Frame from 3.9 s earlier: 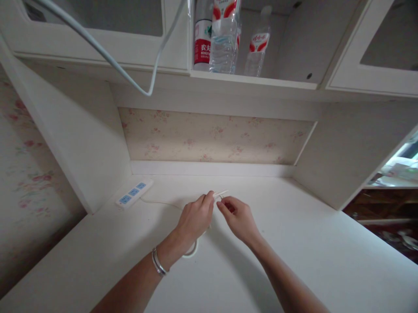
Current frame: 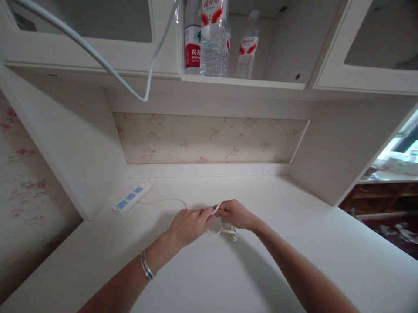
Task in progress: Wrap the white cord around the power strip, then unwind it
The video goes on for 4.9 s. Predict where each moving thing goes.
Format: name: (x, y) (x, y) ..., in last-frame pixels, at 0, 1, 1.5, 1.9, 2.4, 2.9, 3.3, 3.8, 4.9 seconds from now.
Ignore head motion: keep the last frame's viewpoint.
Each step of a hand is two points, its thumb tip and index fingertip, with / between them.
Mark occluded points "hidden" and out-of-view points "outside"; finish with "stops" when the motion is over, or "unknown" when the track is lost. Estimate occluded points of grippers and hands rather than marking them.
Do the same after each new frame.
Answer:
white power cord with plug: (221, 223) (244, 232) (213, 234) (209, 228) (214, 233) (216, 231) (215, 226) (210, 226) (228, 235)
left hand: (211, 217)/(212, 212) (183, 198)/(178, 210) (204, 200)/(209, 202) unknown
right hand: (215, 213)/(216, 222) (259, 236)/(255, 236) (220, 231)/(233, 249) (210, 218)/(220, 235) (209, 211)/(212, 220) (209, 210)/(212, 219) (217, 215)/(216, 224) (220, 221)/(209, 208) (257, 231)/(263, 240)

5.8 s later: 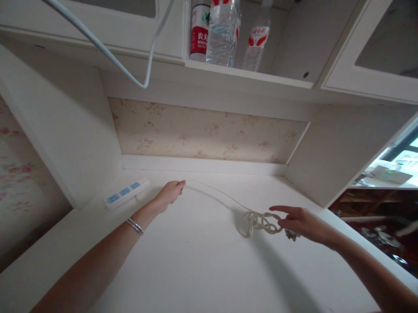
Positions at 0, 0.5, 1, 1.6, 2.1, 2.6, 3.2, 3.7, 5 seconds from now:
white power cord with plug: (260, 222) (210, 239) (195, 224) (200, 197) (208, 190) (204, 203) (204, 209) (200, 206) (203, 215)
left hand: (186, 181)/(183, 191) (205, 191)/(209, 187) unknown

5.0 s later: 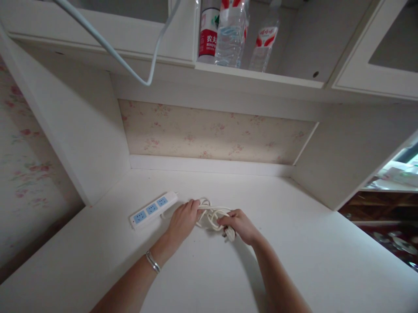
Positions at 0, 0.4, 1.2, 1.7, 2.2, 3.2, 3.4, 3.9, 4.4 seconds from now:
white power cord with plug: (210, 215) (227, 232) (253, 230) (243, 229) (268, 193) (257, 168) (275, 169) (220, 208) (211, 187)
white power strip with blue sockets: (152, 209) (152, 209) (152, 209) (151, 218) (147, 212) (149, 216) (157, 213) (162, 205) (162, 205)
left hand: (199, 211)/(199, 208) (212, 220)/(198, 217) (202, 206)/(195, 212) (198, 211)/(196, 217) (189, 207)/(183, 214) (196, 216)/(198, 211) (197, 215)/(199, 214) (201, 194)/(201, 198) (209, 212)/(211, 209)
right hand: (219, 221)/(222, 229) (249, 242)/(250, 245) (279, 239)/(276, 243) (260, 222)/(256, 228) (291, 187)/(287, 191) (279, 166)/(277, 166) (299, 169)/(298, 167) (243, 194)/(240, 199) (227, 178)/(226, 184)

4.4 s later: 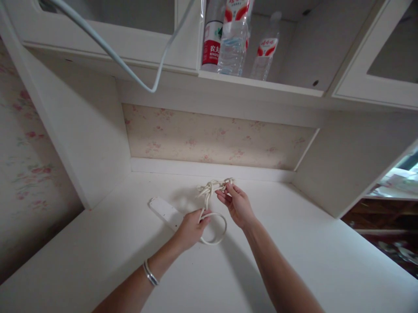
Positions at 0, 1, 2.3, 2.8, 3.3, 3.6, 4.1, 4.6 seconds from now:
white power cord with plug: (212, 193) (205, 212) (202, 210) (200, 209) (198, 209) (200, 214) (205, 216) (220, 226)
white power strip with blue sockets: (166, 213) (166, 213) (166, 213) (166, 213) (166, 213) (166, 213) (166, 213) (162, 196)
left hand: (209, 219)/(211, 215) (199, 205)/(196, 204) (203, 222)/(196, 201) (200, 218)/(197, 211) (199, 212)/(192, 201) (197, 209)/(191, 199) (193, 201)/(191, 206) (188, 198)/(183, 208)
right hand: (227, 184)/(227, 190) (212, 218)/(210, 216) (216, 217)/(215, 222) (205, 205)/(205, 199) (202, 209)/(201, 213) (199, 213)/(197, 214) (223, 215)/(220, 221) (250, 230)/(248, 236)

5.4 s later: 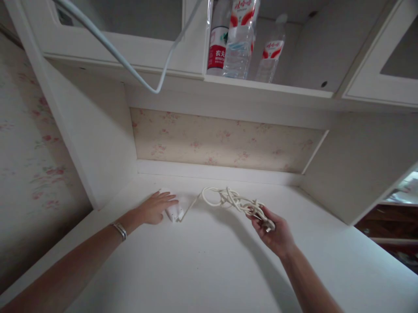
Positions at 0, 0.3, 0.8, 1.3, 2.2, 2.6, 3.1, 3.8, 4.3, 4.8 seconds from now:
white power cord with plug: (230, 199) (230, 187) (200, 192) (186, 186) (188, 191) stops
white power strip with blue sockets: (169, 205) (175, 204) (145, 205) (135, 208) stops
left hand: (158, 215)/(178, 203) (167, 210)/(178, 204) (151, 192)/(156, 202) (145, 198)/(138, 209) (211, 243)/(215, 238) (210, 245)/(214, 240) stops
right hand: (260, 209)/(256, 205) (249, 198)/(247, 194) (213, 195)/(211, 196) (197, 190)/(198, 190) (196, 250)/(187, 250) (196, 251)/(187, 253) (196, 253)/(186, 251) stops

